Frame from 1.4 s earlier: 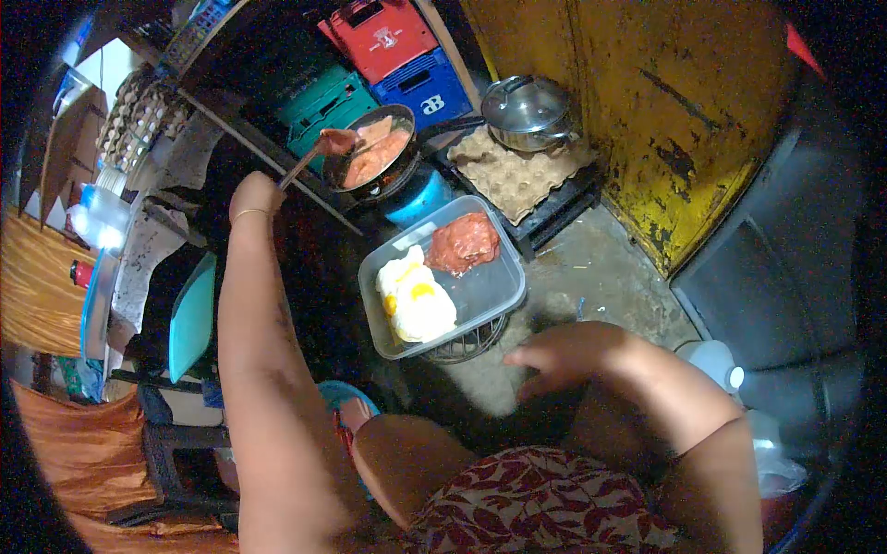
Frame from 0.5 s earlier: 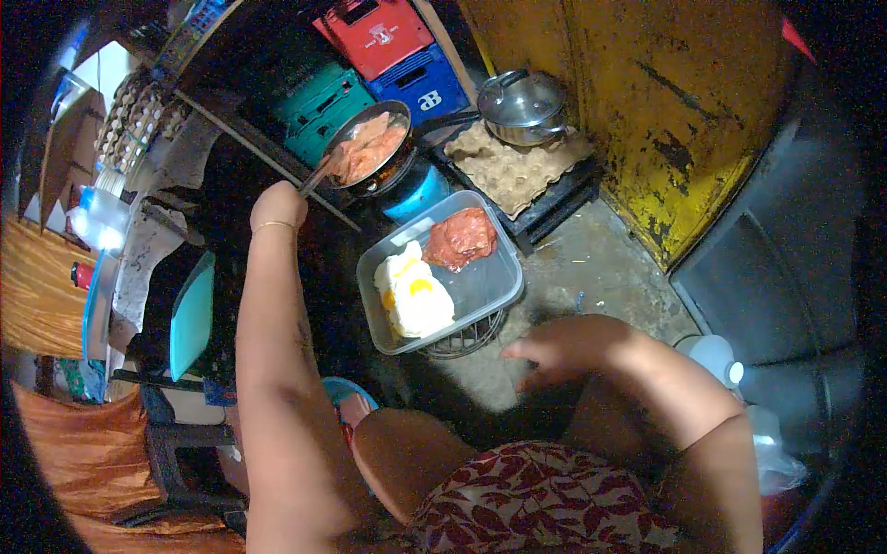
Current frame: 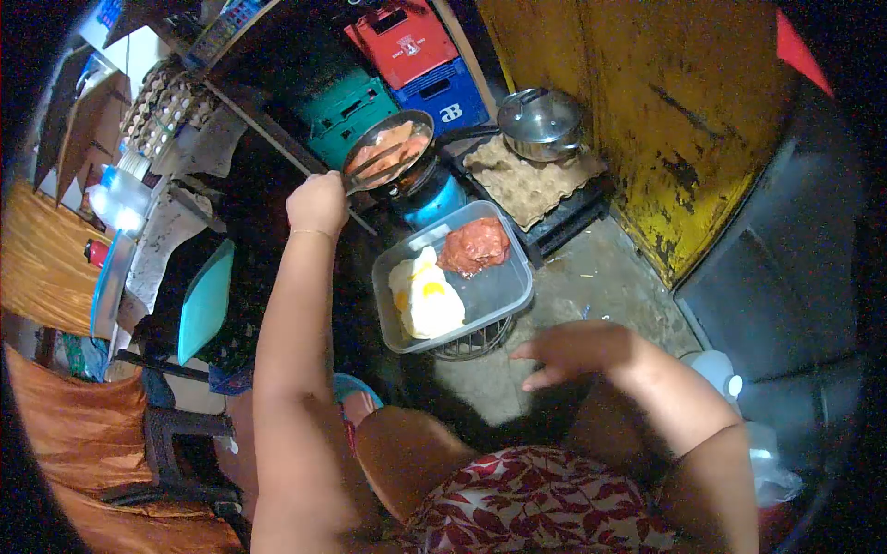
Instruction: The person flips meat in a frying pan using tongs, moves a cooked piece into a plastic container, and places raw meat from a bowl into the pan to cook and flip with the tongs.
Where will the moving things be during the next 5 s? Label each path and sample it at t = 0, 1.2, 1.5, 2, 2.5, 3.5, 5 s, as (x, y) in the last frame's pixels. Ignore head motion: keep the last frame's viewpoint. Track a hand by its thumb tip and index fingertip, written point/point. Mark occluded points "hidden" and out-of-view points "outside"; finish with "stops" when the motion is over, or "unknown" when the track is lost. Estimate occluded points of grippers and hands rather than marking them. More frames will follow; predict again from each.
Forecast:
metal tongs with red handle: (369, 169) (394, 165) (397, 168) (376, 167) (383, 168) (376, 174) (389, 168)
left hand: (333, 189)/(330, 188) (368, 181)/(369, 185) (369, 188)/(370, 191) (333, 178)/(335, 180) (349, 186)/(351, 186) (361, 203)/(354, 206) (370, 193)/(362, 198)

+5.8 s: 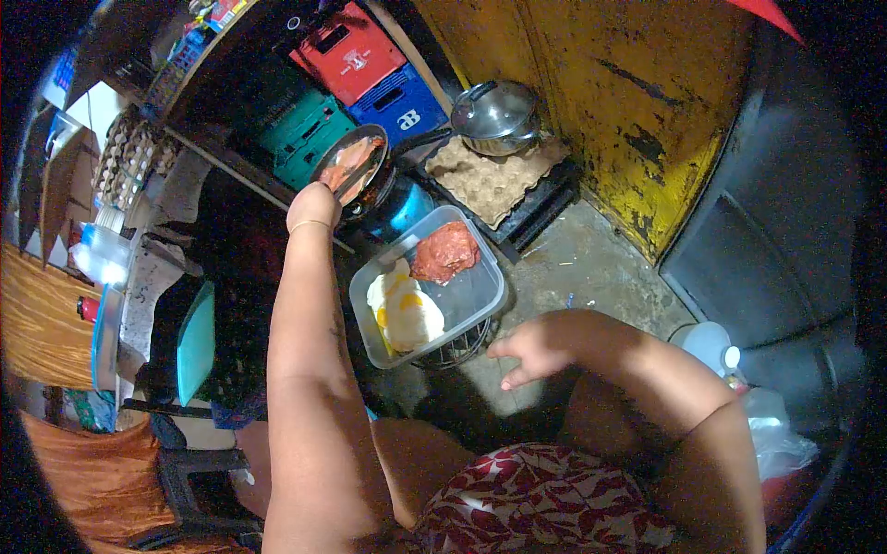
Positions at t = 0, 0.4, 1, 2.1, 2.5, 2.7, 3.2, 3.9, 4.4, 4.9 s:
metal tongs with red handle: (348, 184) (349, 181) (349, 182) (352, 182) (345, 185) (342, 190) (329, 199) (353, 189) stops
left hand: (325, 199)/(324, 200) (326, 204)/(326, 199) (326, 207)/(326, 203) (330, 206)/(329, 203) (326, 218)/(321, 217) (328, 224)/(321, 224) (306, 225)/(304, 224) (331, 209)/(333, 212) stops

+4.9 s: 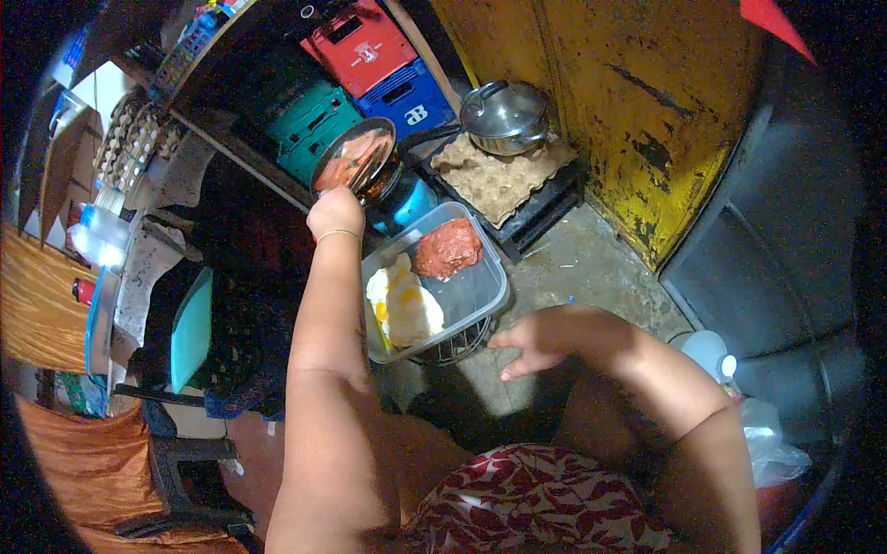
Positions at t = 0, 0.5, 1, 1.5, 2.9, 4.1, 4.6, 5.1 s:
metal tongs with red handle: (363, 176) (337, 182) (327, 201) (323, 197) (290, 198) (348, 179) (340, 171) (293, 184)
browned meat slice: hidden hidden hidden (344, 153) (344, 153) (344, 153) (353, 141) (323, 159)
left hand: (343, 198)/(344, 203) (310, 210)/(309, 210) (293, 223)/(293, 221) (290, 223)/(292, 222) (269, 234)/(266, 230) (318, 192)/(319, 195) (318, 199)/(319, 198) (280, 216)/(274, 211)

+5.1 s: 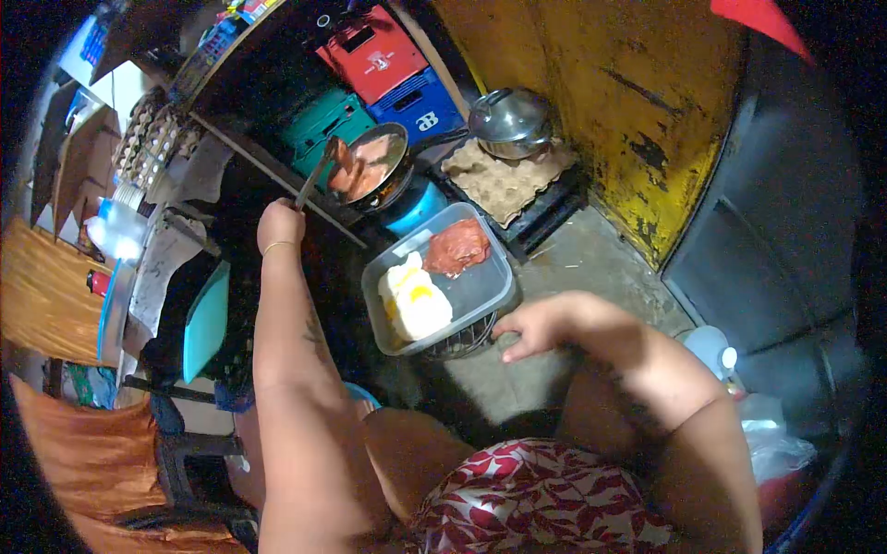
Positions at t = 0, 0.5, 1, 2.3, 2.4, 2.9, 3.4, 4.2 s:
metal tongs with red handle: (312, 181) (327, 195) (313, 193) (426, 292) (402, 311) (287, 431) (357, 471) (354, 463)
browned meat slice: (341, 159) (351, 176) (347, 172) (451, 243) stops
left hand: (299, 210)/(294, 206) (301, 222)/(302, 218) (288, 223)/(291, 217) (406, 320)/(405, 315) (395, 334)/(390, 328) (298, 475)/(288, 472) (357, 500)/(358, 500) (354, 493)/(350, 489)
right hand: (506, 363)/(496, 335) (506, 362)/(499, 333) (504, 362)/(494, 330) (507, 365)/(504, 334) (510, 365)/(508, 334) (516, 367)/(507, 337) (513, 373)/(512, 342) (519, 376)/(521, 341)

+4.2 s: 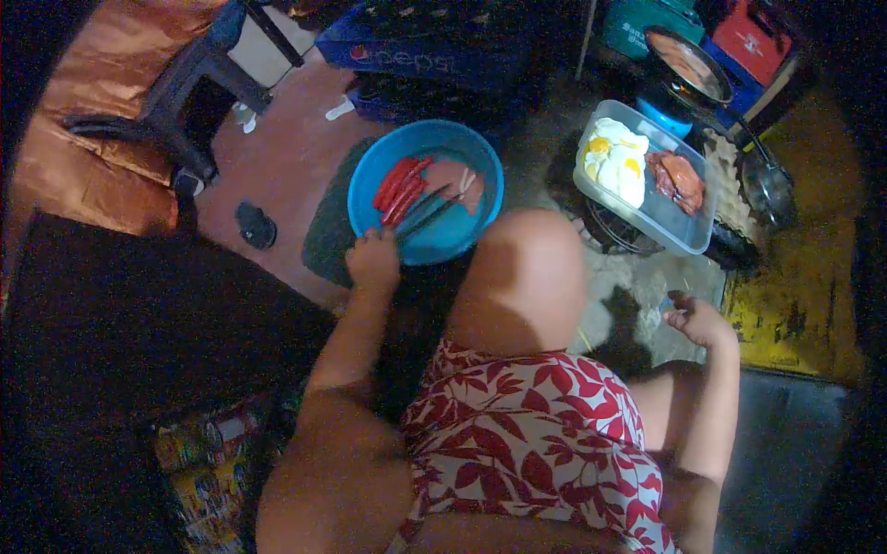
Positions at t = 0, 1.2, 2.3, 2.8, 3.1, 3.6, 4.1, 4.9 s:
metal tongs with red handle: (420, 216) (407, 200) (708, 63) (720, 85) (722, 80) (732, 98) (733, 90) (719, 77)
raw pink meat slice: (446, 177) (447, 174) (743, 79) (757, 106) (766, 111) (778, 117) (798, 133) (798, 133)
fried pink meat slice: (684, 58) (684, 58) (684, 58) (684, 58) (684, 58) (684, 58) (684, 58) (707, 64)
left hand: (386, 243)/(382, 235) (387, 234)/(381, 231) (678, 70)/(670, 62) (693, 83)/(687, 78) (697, 75)/(690, 70) (714, 82)/(704, 79) (712, 77)/(704, 69) (705, 51)/(693, 48)
right hand: (665, 317)/(675, 296) (669, 321)/(678, 299) (672, 322)/(672, 306) (700, 332)/(699, 301) (700, 331)/(698, 298) (703, 331)/(701, 299) (706, 328)/(705, 294) (719, 307)/(699, 284)

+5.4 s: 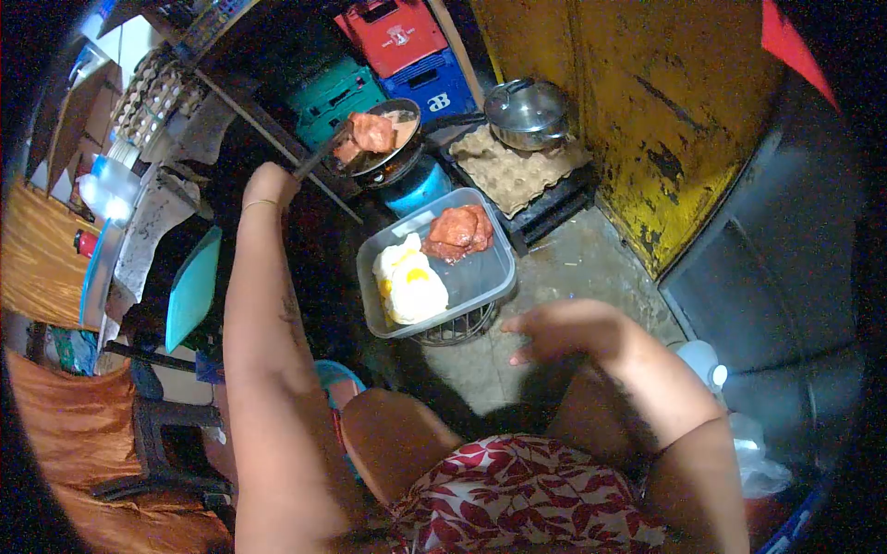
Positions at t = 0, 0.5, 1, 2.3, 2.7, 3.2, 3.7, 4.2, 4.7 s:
metal tongs with red handle: (317, 155) (322, 165) (344, 162) (315, 159) (332, 160) (336, 155) (339, 165) (345, 171) (356, 166)
fried pink meat slice: (371, 133) (376, 151) stops
left hand: (288, 181)/(280, 184) (294, 195)/(293, 193) (313, 180)/(312, 183) (296, 187)/(290, 187) (307, 180)/(305, 182) (317, 175)/(315, 177) (311, 176)/(311, 179) (315, 182)/(315, 186) (324, 182)/(324, 183)

